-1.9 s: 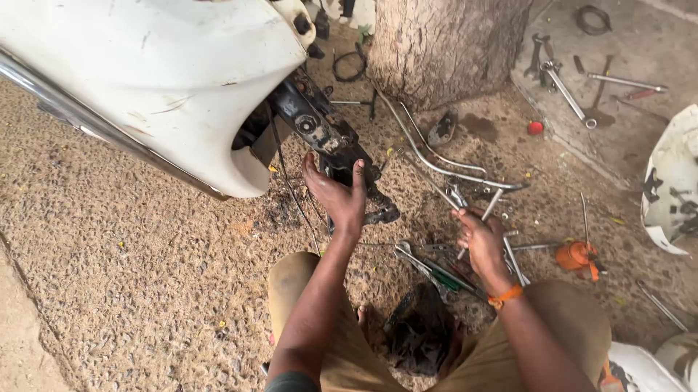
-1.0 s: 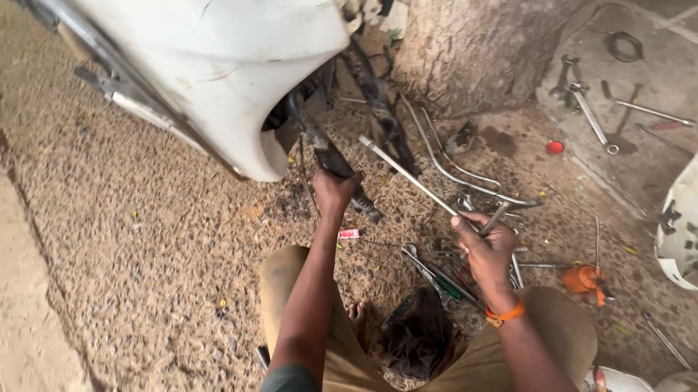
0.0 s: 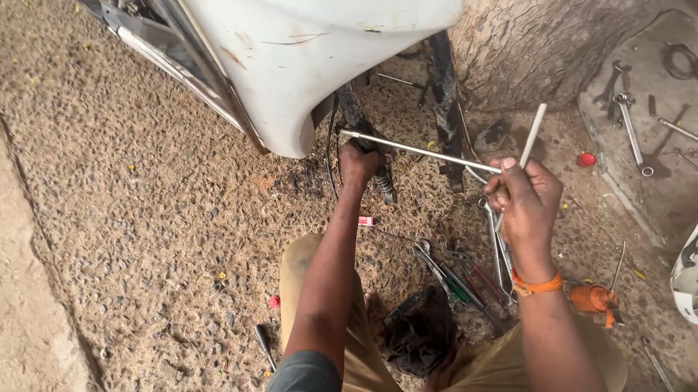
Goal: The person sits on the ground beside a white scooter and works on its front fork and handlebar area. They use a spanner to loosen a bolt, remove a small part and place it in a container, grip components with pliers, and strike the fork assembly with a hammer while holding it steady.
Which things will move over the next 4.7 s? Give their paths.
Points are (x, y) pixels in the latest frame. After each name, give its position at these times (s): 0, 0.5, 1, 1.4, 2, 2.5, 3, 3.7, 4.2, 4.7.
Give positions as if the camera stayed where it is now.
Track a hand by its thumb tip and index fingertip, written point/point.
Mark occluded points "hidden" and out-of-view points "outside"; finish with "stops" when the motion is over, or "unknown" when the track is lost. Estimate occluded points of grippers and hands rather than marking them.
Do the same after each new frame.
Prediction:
T-handle socket wrench: (431, 154) (418, 148) (425, 158) (431, 159) (417, 153) (415, 152) (425, 153) (411, 149) (401, 146) (431, 155)
left hand: (385, 159)/(373, 149) (399, 166)/(383, 145) (561, 133)/(562, 139) (542, 194)/(522, 216) (496, 247)/(487, 236) (469, 199)/(506, 201) (525, 146)/(518, 147) (478, 209)/(468, 206) (475, 191)/(482, 168) (443, 149)/(435, 158)
right hand: (509, 161)/(494, 165) (494, 156)/(486, 154) (485, 167)/(504, 148) (524, 188)/(504, 158) (484, 159)/(487, 143) (460, 166)/(486, 150) (514, 151)/(518, 138) (487, 123)/(482, 133) (446, 170)/(448, 176) (525, 169)/(486, 162)

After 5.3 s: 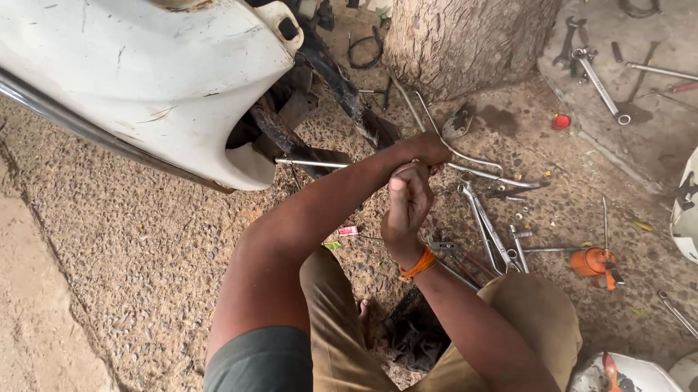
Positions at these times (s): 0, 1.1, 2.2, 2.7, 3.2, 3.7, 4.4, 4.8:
T-handle socket wrench: (340, 166) (364, 163) (348, 174) (359, 163) (357, 158) (362, 167) (374, 171) (377, 175)
left hand: (448, 166)/(439, 168) (445, 91)/(444, 110) (383, 246)/(402, 248) (437, 161)/(429, 160) (423, 171)/(416, 163) (430, 162)/(412, 163) (428, 161)/(433, 154) (373, 152)/(401, 161)
right hand: (401, 181)/(394, 192) (452, 181)/(435, 166) (404, 183)/(414, 197) (450, 128)/(458, 126) (438, 136)/(427, 138) (419, 97)/(403, 146) (434, 179)/(425, 167) (450, 184)/(449, 175)

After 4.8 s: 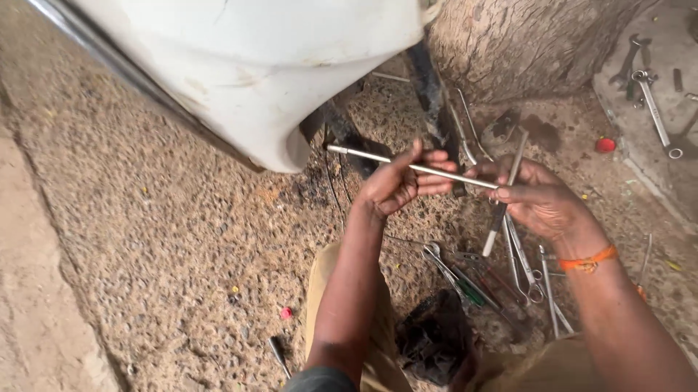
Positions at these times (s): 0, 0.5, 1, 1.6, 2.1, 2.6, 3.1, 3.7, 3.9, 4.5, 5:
T-handle socket wrench: (420, 169) (425, 162) (421, 154) (395, 164) (424, 178) (419, 182) (434, 147) (438, 137) (444, 143) (439, 150) (440, 139)
black scooter front fork: (393, 126) (393, 126) (393, 126) (393, 126) (396, 146) (400, 122) (404, 110) stops
left hand: (418, 144)/(445, 158) (382, 131)/(418, 150) (543, 129)/(515, 119) (506, 178)/(512, 200) (513, 175)/(510, 154) (484, 157)/(473, 160) (375, 134)/(391, 134) (360, 132)/(372, 126) (359, 133)/(371, 124) (364, 131)/(378, 125) (370, 131)/(383, 127)
right hand: (502, 192)/(502, 182) (496, 180)/(501, 173) (525, 178)/(495, 192) (509, 152)/(494, 149) (439, 244)/(449, 245) (496, 208)/(485, 201) (501, 199)/(494, 162) (508, 151)/(509, 148) (534, 178)/(551, 176) (515, 159)/(511, 153) (537, 151)/(535, 144)

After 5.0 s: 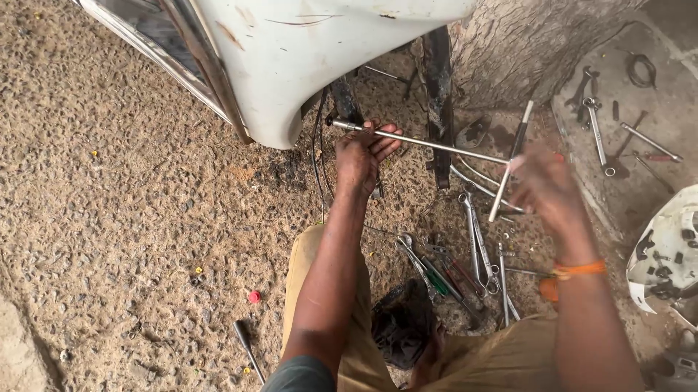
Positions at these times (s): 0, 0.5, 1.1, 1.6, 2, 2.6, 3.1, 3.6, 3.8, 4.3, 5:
T-handle socket wrench: (425, 144) (403, 175) (394, 236) (387, 283) stops
left hand: (367, 124)/(379, 123) (361, 126)/(373, 124) (392, 136)/(400, 143) (436, 155)/(439, 154) (438, 180)/(441, 180) (460, 245)/(452, 225) (387, 220)/(381, 199) (387, 221)/(376, 201) (390, 223)/(378, 203) (382, 223)/(368, 206) (399, 225)/(384, 210)
right hand: (515, 162)/(513, 156) (484, 182)/(469, 178) (402, 286)/(400, 283) (434, 244)/(434, 224) (608, 333)/(611, 323) (504, 379)/(510, 377) outside outside outside outside outside

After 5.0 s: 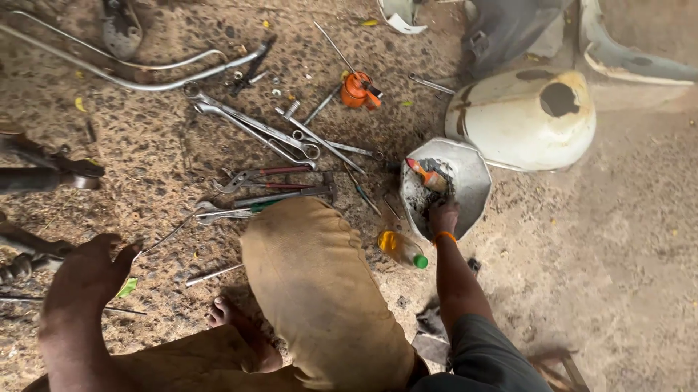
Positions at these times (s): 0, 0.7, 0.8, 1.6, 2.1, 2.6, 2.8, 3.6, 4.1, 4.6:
left hand: (139, 245)/(116, 240) (26, 246)/(2, 260) outside outside outside outside outside outside outside outside
right hand: (432, 200)/(439, 197) (416, 185)/(424, 189) (419, 164)/(429, 170) outside outside outside outside outside outside outside

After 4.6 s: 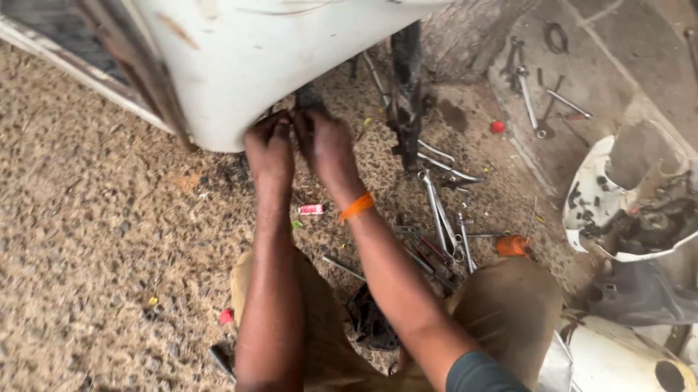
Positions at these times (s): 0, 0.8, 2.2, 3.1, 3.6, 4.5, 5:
black scooter front fork: (362, 98) (354, 115) (357, 116) (338, 120) (336, 123) hidden hidden
left hand: (284, 124)/(288, 110) (345, 140)/(289, 134) (341, 144)/(327, 117) (300, 138)/(293, 128) (326, 134)/(298, 96) unknown
right hand: (299, 110)/(302, 125) (392, 154)/(399, 140) (404, 168)/(411, 160) (407, 180)/(411, 162) (404, 253)/(407, 247) (491, 180)/(491, 177) outside

